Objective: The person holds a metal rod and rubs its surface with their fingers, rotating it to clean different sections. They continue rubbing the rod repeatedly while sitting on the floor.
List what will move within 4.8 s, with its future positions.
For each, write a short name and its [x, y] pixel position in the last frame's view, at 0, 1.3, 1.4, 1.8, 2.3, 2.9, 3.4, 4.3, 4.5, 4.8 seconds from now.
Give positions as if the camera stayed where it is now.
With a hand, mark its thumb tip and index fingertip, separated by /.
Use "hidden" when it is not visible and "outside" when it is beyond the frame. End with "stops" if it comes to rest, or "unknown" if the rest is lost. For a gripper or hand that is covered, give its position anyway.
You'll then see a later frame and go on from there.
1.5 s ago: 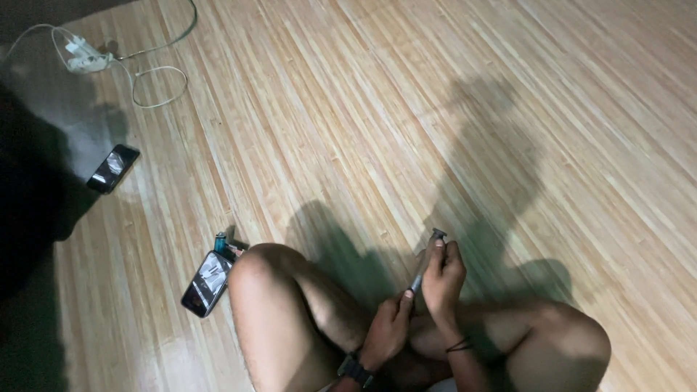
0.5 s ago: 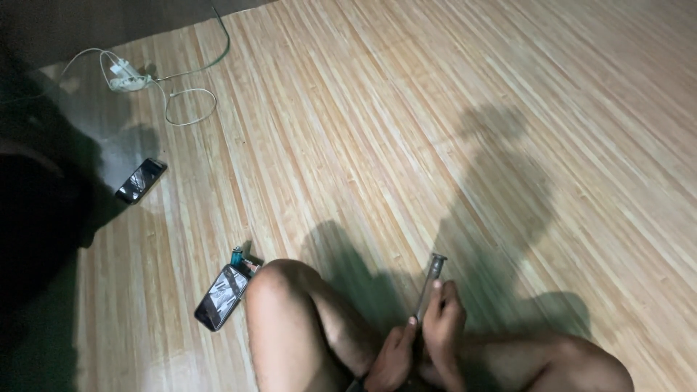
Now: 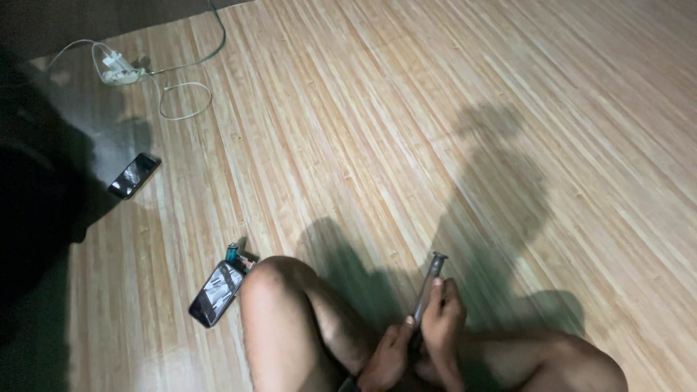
metal rod with flanged end: [425, 293] outside [445, 386] [429, 381] [395, 305] [423, 300] [419, 291] [399, 282] [404, 281] [407, 284]
small piece of sandpaper: hidden [479, 367] outside [445, 378] [400, 296] [433, 280] [421, 289] hidden hidden hidden
left hand: [413, 316]/[428, 341] outside outside outside [372, 319]/[389, 365] [406, 312]/[411, 357] [405, 303]/[425, 301] [387, 299]/[399, 323] [390, 295]/[398, 324] [393, 296]/[403, 327]
right hand: [439, 282]/[437, 297] [510, 366]/outside outside [472, 379]/[459, 391] [416, 286]/[418, 307] [449, 268]/[432, 284] [431, 283]/[431, 298] [407, 267]/[407, 280] [418, 249]/[411, 248] [423, 250]/[416, 258]

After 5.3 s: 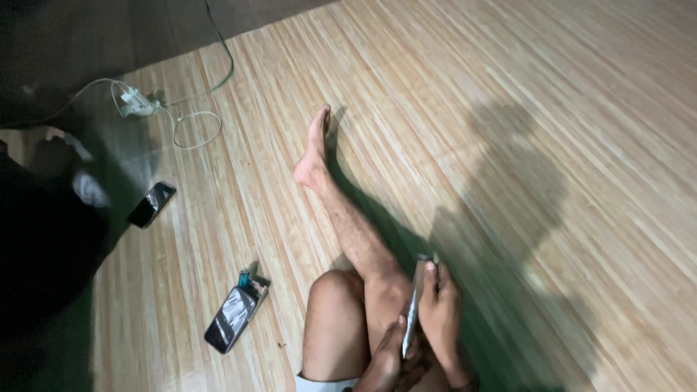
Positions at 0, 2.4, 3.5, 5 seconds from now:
metal rod with flanged end: [413, 308] [428, 358] [436, 343] [412, 297]
left hand: [401, 312]/[408, 350] [404, 369]/outside [420, 379]/[412, 367] [398, 337]/[412, 329]
right hand: [431, 268]/[425, 274] [454, 333]/[475, 362] [449, 331]/[494, 374] [479, 301]/[464, 299]

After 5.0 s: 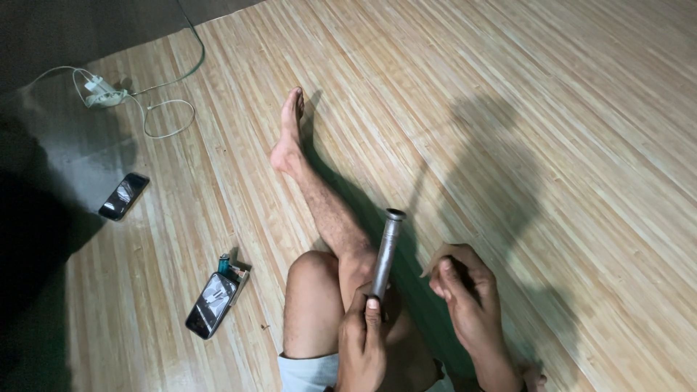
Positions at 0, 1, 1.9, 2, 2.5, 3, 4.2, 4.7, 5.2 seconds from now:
metal rod with flanged end: [383, 264] [389, 269] [393, 283] [391, 280] [386, 282] [377, 286] [389, 277] [390, 281] [392, 284]
small piece of sandpaper: [436, 259] [435, 254] [423, 269] [407, 272] hidden hidden hidden hidden hidden
left hand: [370, 301]/[385, 295] [393, 293]/[391, 287] [382, 301]/[395, 315] [382, 298]/[394, 315] [378, 299]/[396, 308] [370, 301]/[383, 322] unknown
right hand: [445, 260]/[431, 261] [426, 268]/[423, 253] [432, 262]/[416, 253] [417, 270]/[412, 267] [391, 265]/[398, 267] [380, 260]/[385, 263] [394, 261]/[400, 267] [400, 263]/[412, 280] [399, 275]/[411, 296]

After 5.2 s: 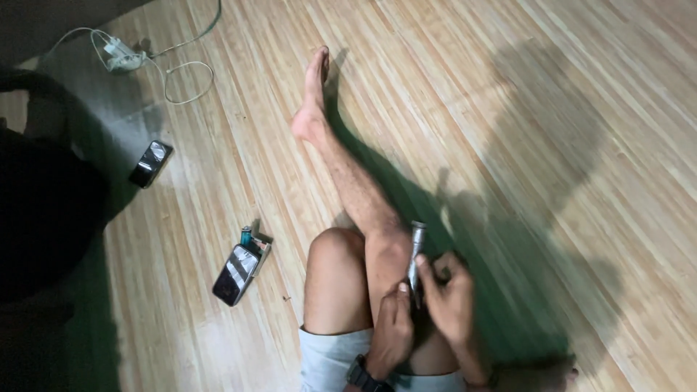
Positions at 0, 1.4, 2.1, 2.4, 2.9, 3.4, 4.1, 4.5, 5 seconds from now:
metal rod with flanged end: [415, 267] [421, 265] [442, 316] [470, 311] [512, 263] [535, 210] [534, 242] [535, 258] [537, 253]
left hand: [402, 285]/[417, 302] [414, 291]/[425, 278] [417, 343]/[415, 375] [437, 342]/outside [467, 282]/[479, 327] [482, 246]/[505, 263] [489, 262]/[490, 300] [493, 279]/[487, 312] [485, 284]/[509, 264]
right hand: [423, 259]/[435, 282] [417, 276]/[429, 282] [469, 283]/[494, 324] [472, 304]/[512, 310] [524, 262]/[593, 341] [564, 175]/[594, 254] [556, 221]/[580, 287] [563, 238]/[578, 308] [492, 271]/[501, 315]

